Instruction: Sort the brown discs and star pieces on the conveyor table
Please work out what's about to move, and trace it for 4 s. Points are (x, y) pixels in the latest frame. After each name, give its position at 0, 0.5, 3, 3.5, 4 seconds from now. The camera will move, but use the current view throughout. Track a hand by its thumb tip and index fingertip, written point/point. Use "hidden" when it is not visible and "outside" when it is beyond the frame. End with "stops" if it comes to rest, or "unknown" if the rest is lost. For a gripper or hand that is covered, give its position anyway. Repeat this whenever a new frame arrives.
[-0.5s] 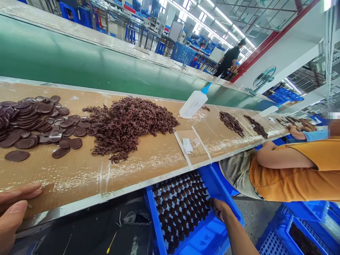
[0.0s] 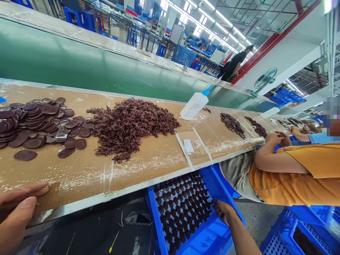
small brown star piece: hidden hidden (201, 164) (204, 145) (203, 144)

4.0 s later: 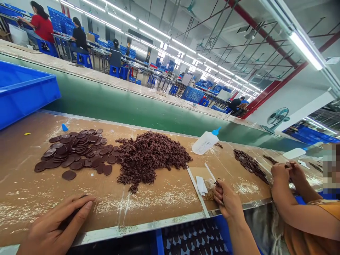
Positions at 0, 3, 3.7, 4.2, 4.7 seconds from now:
brown oval disc: (72, 215) (82, 215) (85, 213) stops
small brown star piece: (216, 184) hidden (209, 196) stops
left hand: (86, 208)/(88, 197) (85, 217)/(88, 209) (87, 218)/(89, 210) stops

